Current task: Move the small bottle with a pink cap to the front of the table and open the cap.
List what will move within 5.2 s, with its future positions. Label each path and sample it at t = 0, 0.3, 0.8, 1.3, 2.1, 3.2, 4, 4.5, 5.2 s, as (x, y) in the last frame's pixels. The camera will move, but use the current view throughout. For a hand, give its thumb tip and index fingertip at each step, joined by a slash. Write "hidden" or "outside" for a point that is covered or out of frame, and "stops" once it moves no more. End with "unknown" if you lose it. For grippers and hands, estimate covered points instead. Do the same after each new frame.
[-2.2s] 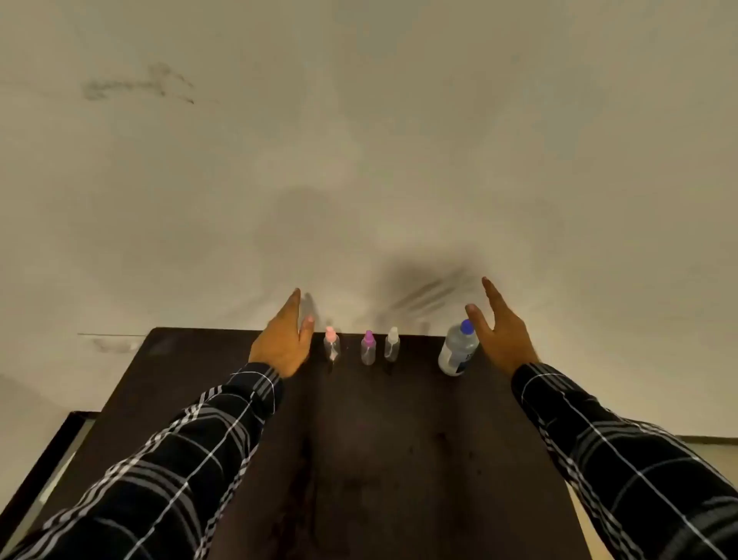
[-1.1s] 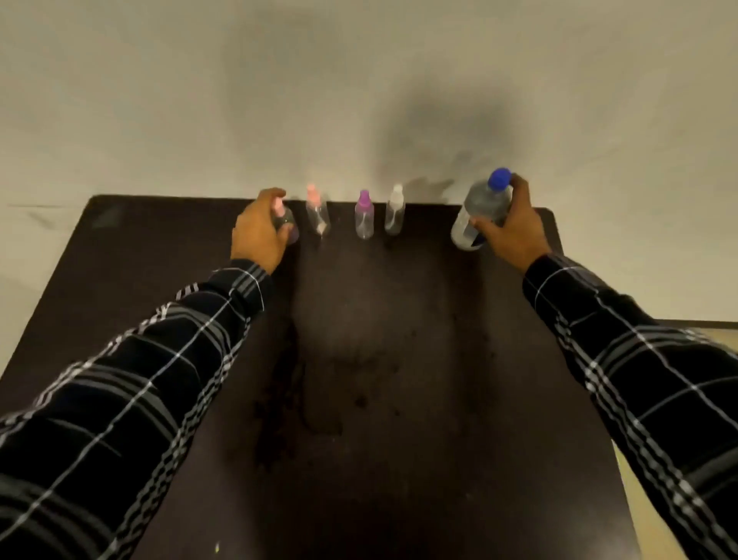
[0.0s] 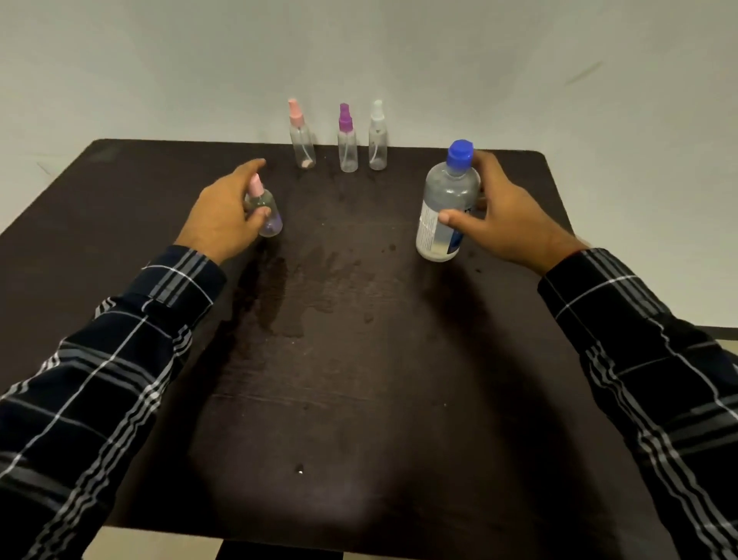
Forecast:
small clear bottle with purple label: (265, 214) (266, 222) (273, 301) (258, 331) (244, 338) (251, 339) (258, 336) (255, 337) (261, 328)
pink screw cap: (255, 185) (257, 194) (270, 265) (259, 296) (253, 302) (252, 301) (257, 303) (256, 300) (313, 351)
large clear bottle with blue and white label: (446, 210) (442, 221) (408, 315) (411, 341) stops
blue screw cap: (460, 154) (457, 164) (425, 244) (433, 269) stops
left hand: (260, 212)/(261, 161) (264, 221)/(262, 169) (278, 294)/(277, 224) (272, 334)/(269, 289) (271, 343)/(267, 303) (270, 343)/(268, 317) (277, 348)/(273, 309) (278, 347)/(274, 322) (280, 345)/(264, 294)
right hand: (440, 216)/(456, 157) (435, 226)/(453, 166) (402, 314)/(418, 237) (412, 336)/(476, 264) (235, 315)/(255, 301) (238, 306)/(264, 291) (266, 309)/(239, 292) (245, 306)/(247, 296) (305, 361)/(317, 316)

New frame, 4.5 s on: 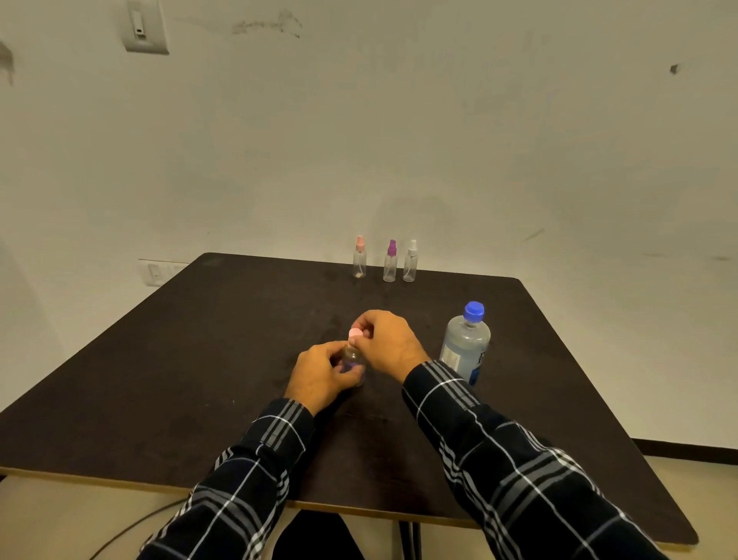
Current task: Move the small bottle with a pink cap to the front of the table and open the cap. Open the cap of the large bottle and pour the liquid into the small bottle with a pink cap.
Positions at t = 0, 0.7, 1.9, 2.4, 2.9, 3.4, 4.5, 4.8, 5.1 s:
pink screw cap: (355, 336) (385, 381) stops
large clear bottle with blue and white label: (465, 350) (465, 350) (464, 355) (464, 354) (465, 354) (466, 353) (437, 346) (413, 341) (394, 338)
blue screw cap: (474, 311) (474, 311) (473, 308) (472, 308) (509, 339) (494, 389) hidden hidden hidden
left hand: (363, 373)/(361, 356) (365, 371)/(351, 339) (480, 354)/(462, 313) (479, 354)/(458, 313) (483, 355)/(456, 312) (485, 359)/(440, 302) (363, 367)/(353, 337) (365, 367)/(353, 334) (360, 360)/(350, 327)
right hand: (351, 337)/(351, 331) (384, 382)/(389, 355) (470, 312)/(472, 291) (466, 309)/(463, 292) (503, 341)/(506, 327) (472, 400)/(491, 370) (416, 352)/(443, 308) (396, 352)/(410, 301) (380, 357)/(386, 306)

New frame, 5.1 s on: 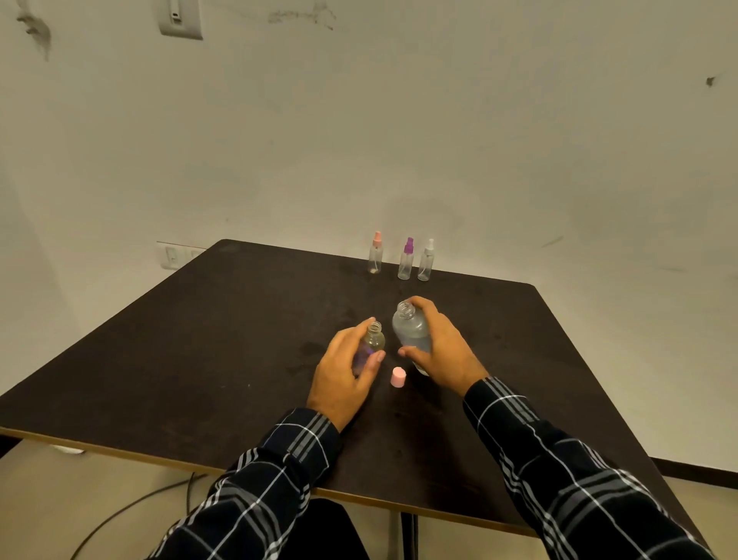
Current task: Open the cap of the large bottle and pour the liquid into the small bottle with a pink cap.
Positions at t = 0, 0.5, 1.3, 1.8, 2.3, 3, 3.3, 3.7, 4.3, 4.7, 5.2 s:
right hand: (398, 351)/(407, 301) (396, 358)/(390, 307) (407, 355)/(392, 306) (403, 356)/(390, 306) (407, 354)/(389, 303) (411, 344)/(388, 299) stops

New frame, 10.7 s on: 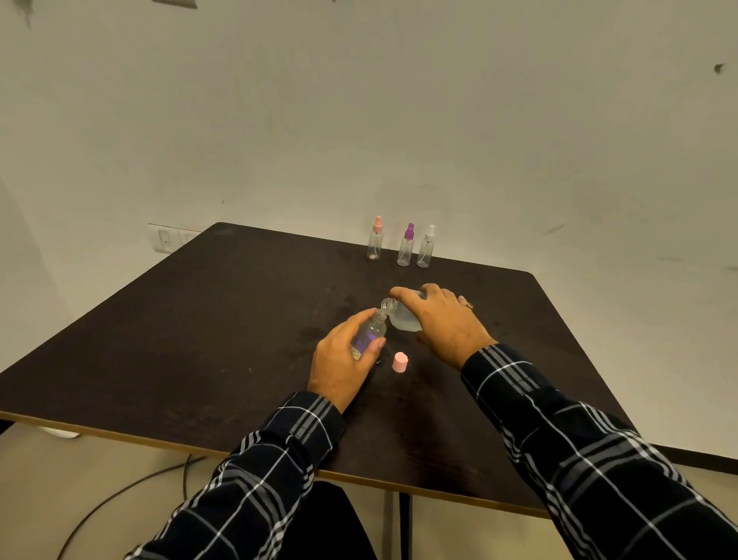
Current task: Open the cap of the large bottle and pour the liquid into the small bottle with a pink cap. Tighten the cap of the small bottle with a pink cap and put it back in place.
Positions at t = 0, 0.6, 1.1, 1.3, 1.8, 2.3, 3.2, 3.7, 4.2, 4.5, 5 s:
small clear bottle with purple label: (369, 334) (366, 333) (367, 336) (366, 336) (366, 342) (365, 345) (365, 345) (366, 347) (364, 345) (369, 343) (365, 288)
pink screw cap: (399, 363) (399, 363) (399, 363) (400, 360) (388, 313) (372, 321) (372, 322) (377, 320) (375, 320) (374, 322) (370, 269)
large clear bottle with blue and white label: (408, 313) (428, 319) (438, 311) (438, 311) (438, 311) (438, 311) (438, 311) (438, 311) (438, 311) (438, 311) (462, 284)
left hand: (380, 339)/(371, 308) (379, 339)/(370, 313) (379, 341)/(371, 315) (379, 342)/(370, 317) (378, 347)/(368, 321) (378, 348)/(369, 322) (378, 347)/(369, 322) (380, 348)/(370, 321) (379, 344)/(370, 321) (380, 351)/(370, 323) (376, 290)/(366, 274)
right hand: (414, 332)/(392, 287) (405, 321)/(436, 281) (403, 350)/(426, 340) (400, 353)/(405, 341) (391, 316)/(389, 300) (376, 323)/(368, 309) (372, 321)/(368, 308) (366, 319)/(382, 322) (370, 319)/(373, 315) (418, 322)/(462, 317) (426, 310)/(452, 292)

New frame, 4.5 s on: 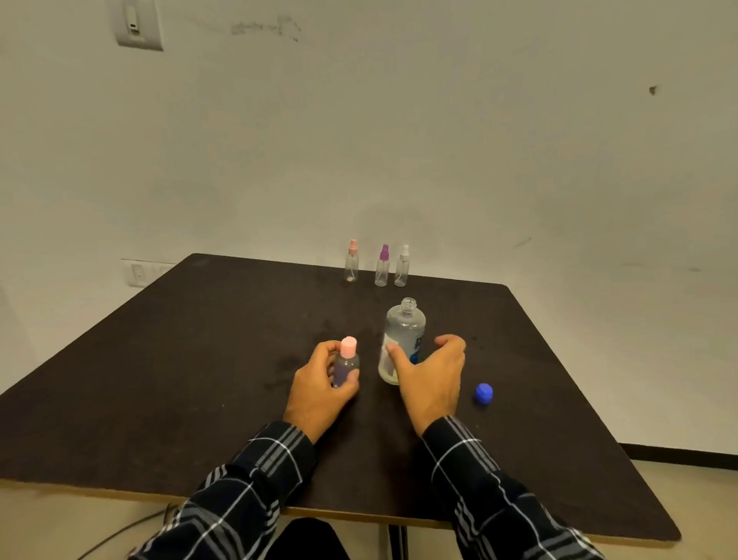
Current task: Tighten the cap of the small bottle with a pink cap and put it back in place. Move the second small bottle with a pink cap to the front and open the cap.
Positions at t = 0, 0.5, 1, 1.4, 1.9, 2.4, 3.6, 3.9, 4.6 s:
small clear bottle with purple label: (345, 368) (341, 311) (330, 274) (324, 266) stops
pink screw cap: (348, 346) (344, 292) (331, 257) (325, 249) stops
large clear bottle with blue and white label: (401, 342) (427, 305) (421, 287) (421, 290) (422, 295) (416, 315) (407, 342) stops
clear spray bottle with pink top: (352, 261) (352, 261) (352, 261) (352, 261) (356, 262) (344, 308) (329, 366) stops
left hand: (356, 375)/(344, 347) (351, 313)/(341, 297) (338, 274)/(326, 265) (335, 264)/(323, 235) (353, 249)/(354, 239) (352, 293)/(346, 283) (331, 380)/(328, 353) stops
right hand: (390, 344)/(434, 335) (400, 330)/(425, 310) (404, 319)/(431, 302) (405, 320)/(433, 304) (407, 322)/(433, 306) (402, 341)/(425, 321) (322, 351)/(327, 347) (319, 356)/(339, 340) (323, 354)/(324, 332)

